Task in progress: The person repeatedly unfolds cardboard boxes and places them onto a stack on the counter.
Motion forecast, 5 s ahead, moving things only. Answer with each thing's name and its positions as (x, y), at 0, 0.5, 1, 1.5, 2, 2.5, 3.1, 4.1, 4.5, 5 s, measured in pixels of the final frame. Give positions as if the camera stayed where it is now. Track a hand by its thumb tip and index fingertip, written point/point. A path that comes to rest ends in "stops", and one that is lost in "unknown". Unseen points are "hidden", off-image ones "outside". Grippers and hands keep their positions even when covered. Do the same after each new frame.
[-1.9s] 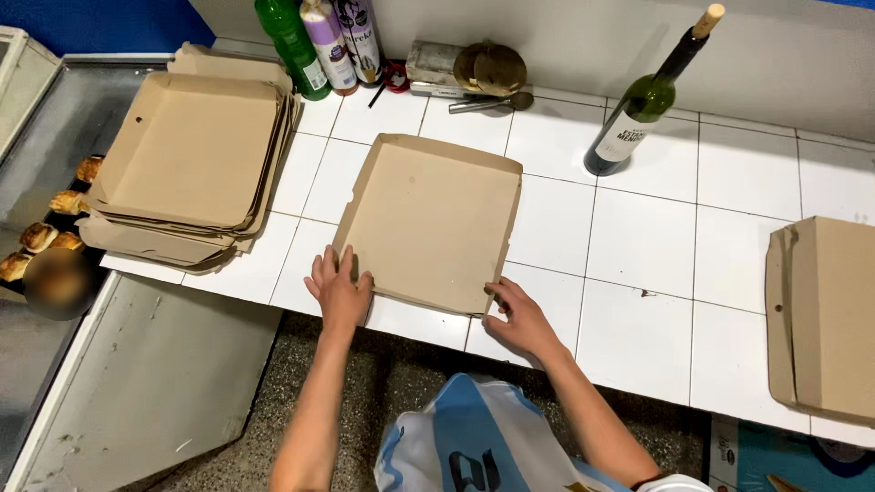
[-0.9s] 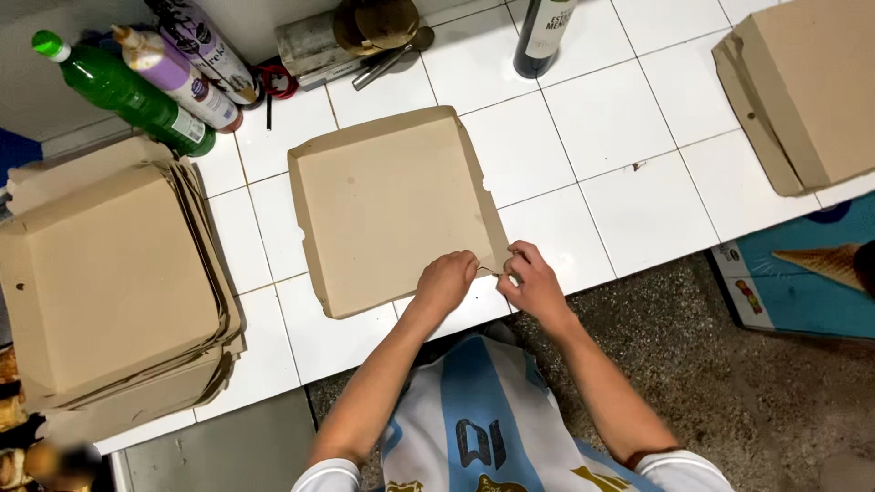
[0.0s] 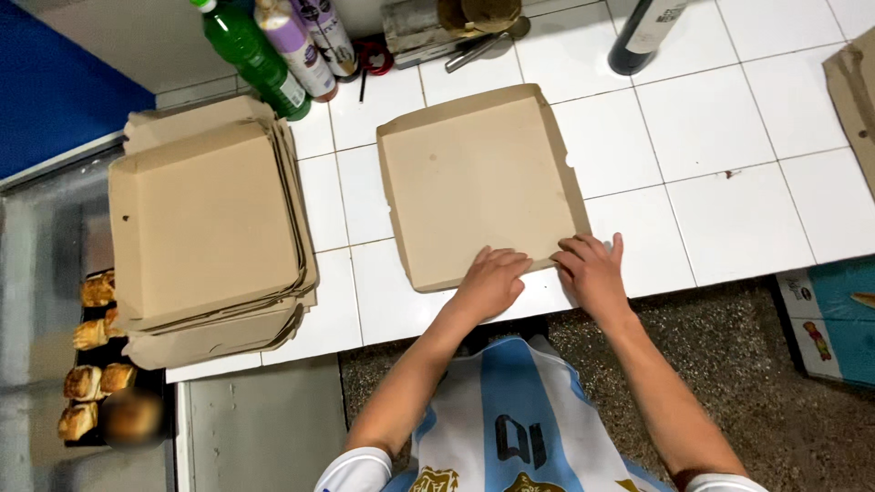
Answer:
brown cardboard pizza box half: (481, 187) (496, 187) (468, 197) (464, 209) (509, 203) (534, 204) (536, 205) (535, 194) (542, 210) (549, 202)
left hand: (518, 280)/(530, 264) (454, 287)/(451, 281) (505, 289)/(496, 295) (529, 289)/(520, 294) (477, 309)/(486, 291) (508, 318)/(513, 297) (536, 306)/(532, 304) (505, 292)/(507, 279) (553, 303)/(551, 294) (498, 313)/(508, 302)
right hand: (559, 267)/(552, 259) (564, 257)/(556, 238) (522, 305)/(522, 304) (539, 307)/(539, 279) (612, 273)/(603, 266) (549, 326)/(543, 306) (552, 322)/(557, 321) (597, 306)/(596, 303) (576, 307)/(562, 292) (610, 277)/(604, 270)

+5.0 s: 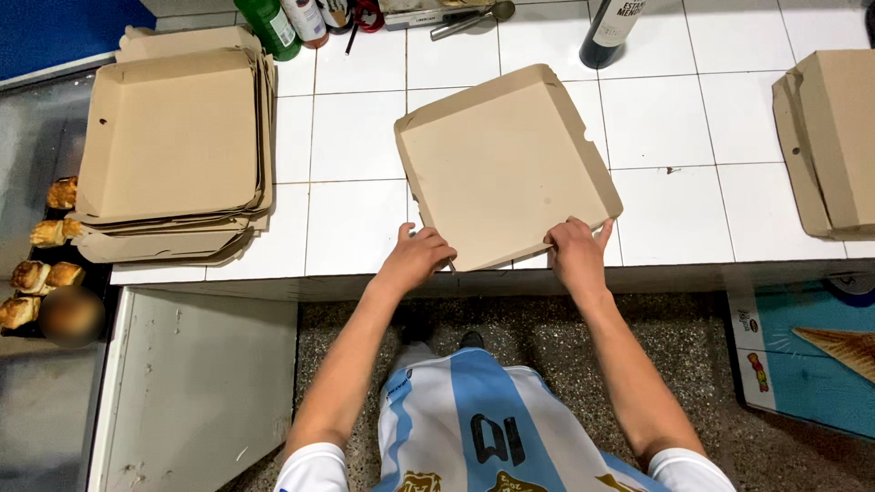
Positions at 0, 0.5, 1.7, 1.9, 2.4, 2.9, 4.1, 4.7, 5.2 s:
brown cardboard pizza box half: (506, 168) (485, 166) (492, 170) (497, 170) (490, 171) (488, 171) (283, 168) (150, 135) (127, 122)
left hand: (443, 265)/(454, 257) (473, 260)/(466, 266) (441, 262)/(446, 246) (417, 259)/(427, 244) (436, 271)/(434, 261) (429, 239)/(416, 221) (207, 234)/(189, 216) (104, 185)/(96, 174) (78, 167)/(68, 142)
right hand: (554, 251)/(549, 242) (483, 286)/(491, 284) (531, 262)/(528, 252) (543, 246)/(543, 244) (524, 261)/(515, 247) (559, 226)/(581, 200) (404, 184)/(416, 150) (253, 168)/(268, 136) (247, 178)/(254, 154)

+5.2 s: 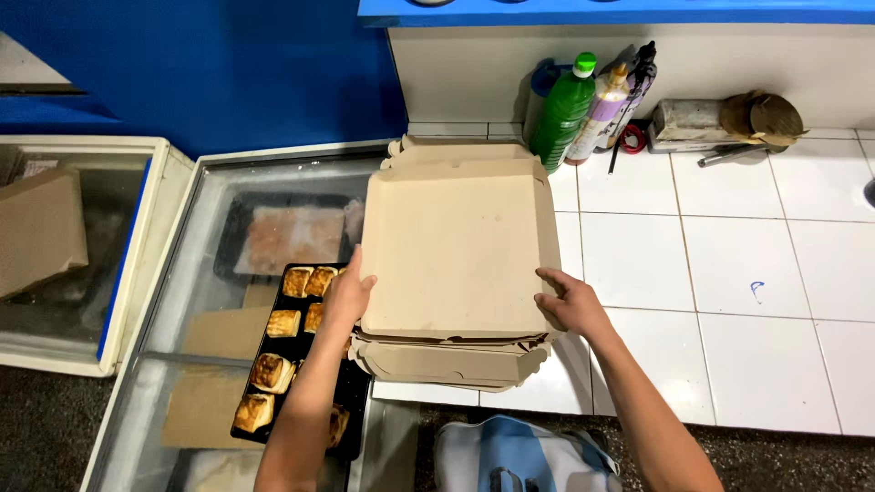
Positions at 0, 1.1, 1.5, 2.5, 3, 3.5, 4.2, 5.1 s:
brown cardboard pizza box half: (458, 247) (456, 257) (453, 255) (392, 243) stops
left hand: (374, 277)/(359, 249) (383, 289)/(376, 264) (402, 289)/(382, 259) outside outside outside outside outside
right hand: (538, 302)/(536, 274) (514, 318)/(521, 282) (520, 312)/(527, 286) outside unknown

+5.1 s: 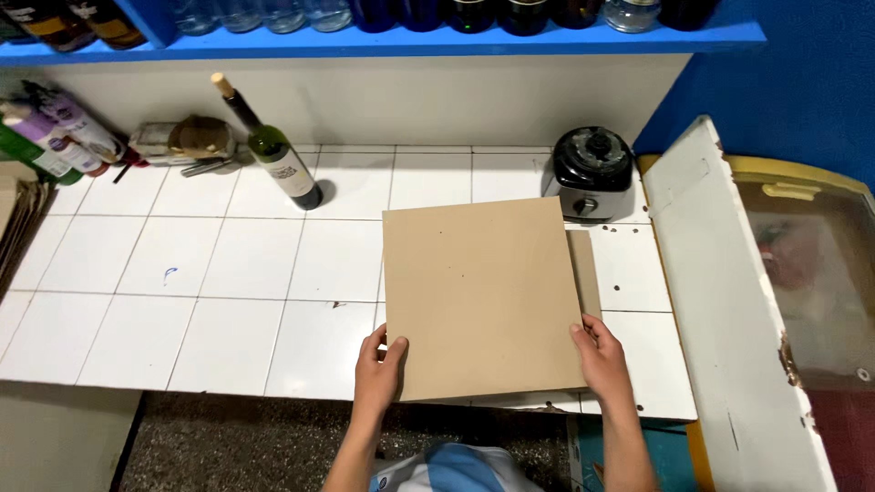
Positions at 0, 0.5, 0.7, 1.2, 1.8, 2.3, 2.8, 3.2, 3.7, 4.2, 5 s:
brown cardboard pizza box lid: (483, 299) (335, 346) (279, 364) (284, 345) (333, 324) (313, 309) (219, 291) (147, 325) (130, 308) (124, 305) (133, 310)
left hand: (399, 339)/(390, 323) (245, 400)/(249, 386) (190, 416)/(192, 406) (207, 374)/(218, 366) (248, 337)/(253, 323) (222, 334)/(229, 305) (124, 342)/(129, 315) (36, 317)/(71, 301) (49, 299)/(65, 283) (122, 360)/(134, 346) (168, 383)/(182, 378)
right hand: (574, 327)/(576, 317) (425, 357)/(432, 346) (365, 378)/(375, 368) (346, 372)/(367, 366) (409, 366)/(429, 360) (394, 362)/(418, 350) (284, 354)/(308, 340) (217, 337)/(231, 310) (200, 313)/(217, 295) (176, 379)/(180, 373) (189, 398)/(184, 390)

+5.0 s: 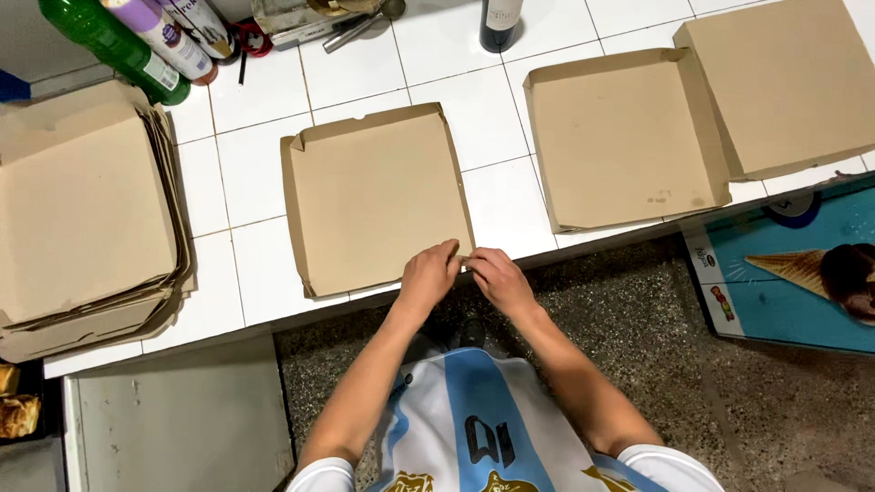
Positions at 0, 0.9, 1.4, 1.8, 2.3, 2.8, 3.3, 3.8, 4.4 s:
brown cardboard pizza box lid: (379, 200) (381, 204) (385, 202) (391, 190) (390, 189) (369, 195) (365, 197) (363, 197) (365, 185)
left hand: (457, 258)/(457, 254) (458, 259)/(459, 264) (452, 269)/(447, 270) (384, 291)/(384, 279) (392, 296)/(394, 280) (383, 286)/(380, 287) (394, 288)/(391, 288) (369, 291)/(372, 277) (358, 283)/(364, 276)
right hand: (473, 270)/(467, 263) (481, 272)/(481, 271) (476, 274)/(475, 270) (492, 244)/(486, 232) (440, 274)/(430, 266) (403, 296)/(409, 286) (404, 305)/(410, 303) (422, 298)/(419, 278) (402, 275)/(395, 260)

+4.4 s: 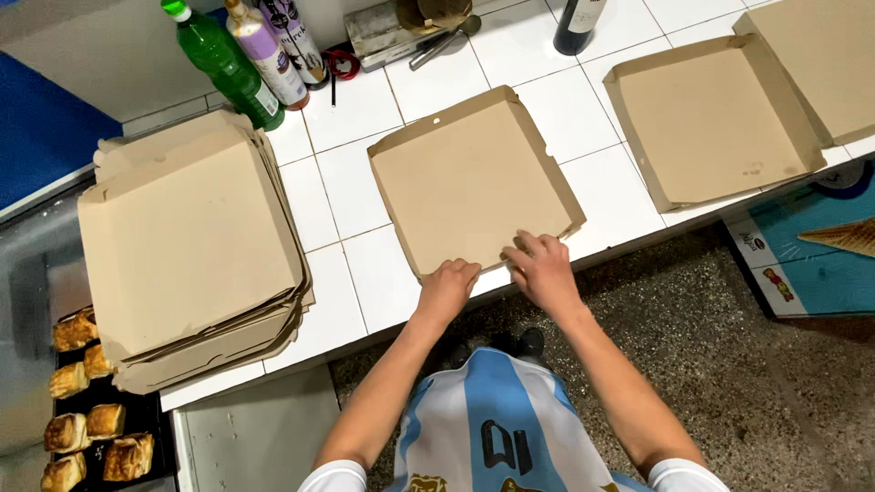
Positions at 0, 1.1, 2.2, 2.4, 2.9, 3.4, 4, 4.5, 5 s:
brown cardboard pizza box lid: (474, 184) (439, 193) (442, 195) (455, 186) (454, 189) (422, 200) (422, 202) (464, 197) (466, 193)
left hand: (475, 280)/(478, 274) (474, 280)/(470, 284) (448, 282)/(457, 267) (386, 286)/(404, 264) (449, 293)/(443, 290) (471, 284)/(464, 291) (452, 285)/(462, 281) (423, 315)/(434, 294) (449, 295)/(445, 291)
right hand: (517, 268)/(509, 254) (494, 298)/(497, 294) (530, 273)/(521, 270) (549, 253)/(539, 247) (460, 314)/(460, 302) (485, 296)/(487, 296) (498, 289)/(490, 268) (538, 258)/(528, 252) (460, 320)/(462, 307)

